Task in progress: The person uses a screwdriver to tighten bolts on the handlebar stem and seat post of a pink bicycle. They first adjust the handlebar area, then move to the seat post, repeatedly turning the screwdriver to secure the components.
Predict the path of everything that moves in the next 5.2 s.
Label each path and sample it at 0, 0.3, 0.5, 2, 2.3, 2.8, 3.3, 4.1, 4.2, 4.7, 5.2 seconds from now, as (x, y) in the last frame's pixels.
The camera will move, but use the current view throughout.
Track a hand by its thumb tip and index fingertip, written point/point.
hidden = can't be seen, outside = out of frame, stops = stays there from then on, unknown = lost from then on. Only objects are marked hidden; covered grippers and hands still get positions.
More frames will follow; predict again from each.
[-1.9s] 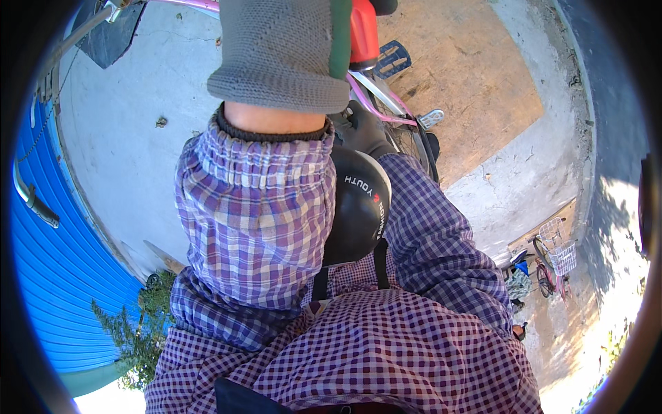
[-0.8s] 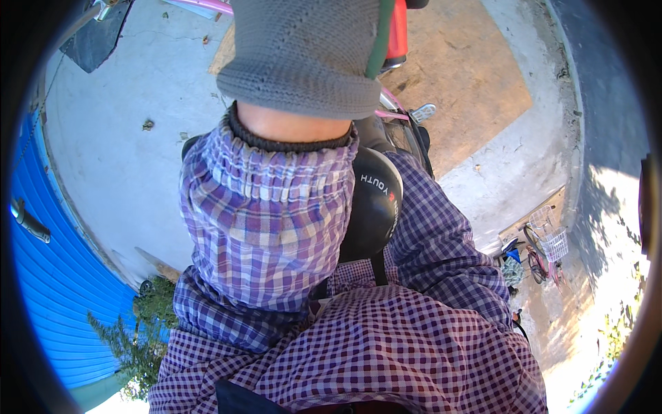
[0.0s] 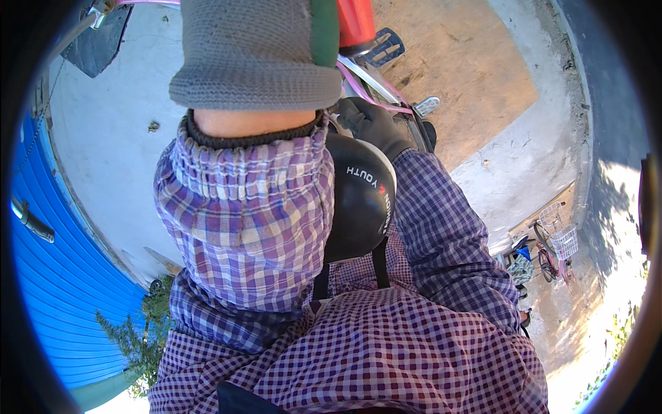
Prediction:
red power screwdriver: (355, 23) (346, 26) (350, 30) (317, 56) (315, 52) (336, 51) (341, 53) (317, 71) (307, 71) (267, 93) (240, 67)
metal seat clamp lever: hidden hidden hidden (337, 114) (329, 111) (331, 110) hidden hidden hidden hidden (308, 115)
right hand: (338, 107)/(336, 110) (333, 98)/(325, 110) (333, 96)/(327, 109) (335, 120)/(326, 121) (329, 118)/(335, 110) (333, 107)/(340, 95) (327, 112)/(335, 100) (318, 115)/(318, 96) (321, 116)/(320, 97) (304, 109)/(298, 83) (309, 103)/(302, 81)

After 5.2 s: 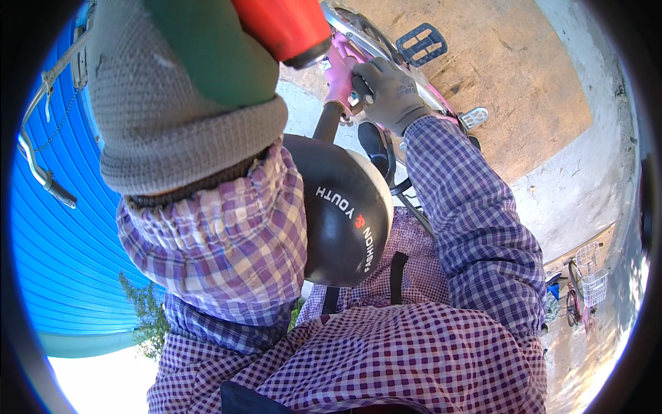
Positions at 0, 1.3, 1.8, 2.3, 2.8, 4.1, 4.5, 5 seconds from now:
red power screwdriver: (288, 27) (242, 34) outside (237, 43) (212, 66) (293, 7) (296, 8) outside
metal seat clamp lever: (359, 106) hidden (351, 89) (350, 94) (348, 99) hidden hidden hidden
right hand: (360, 94)/(355, 73) (340, 97)/(329, 70) (344, 61)/(339, 40) (343, 73)/(326, 44) (325, 66)/(319, 43) (345, 26)/(338, 29) (306, 61)/(305, 61) (279, 68)/(293, 75)

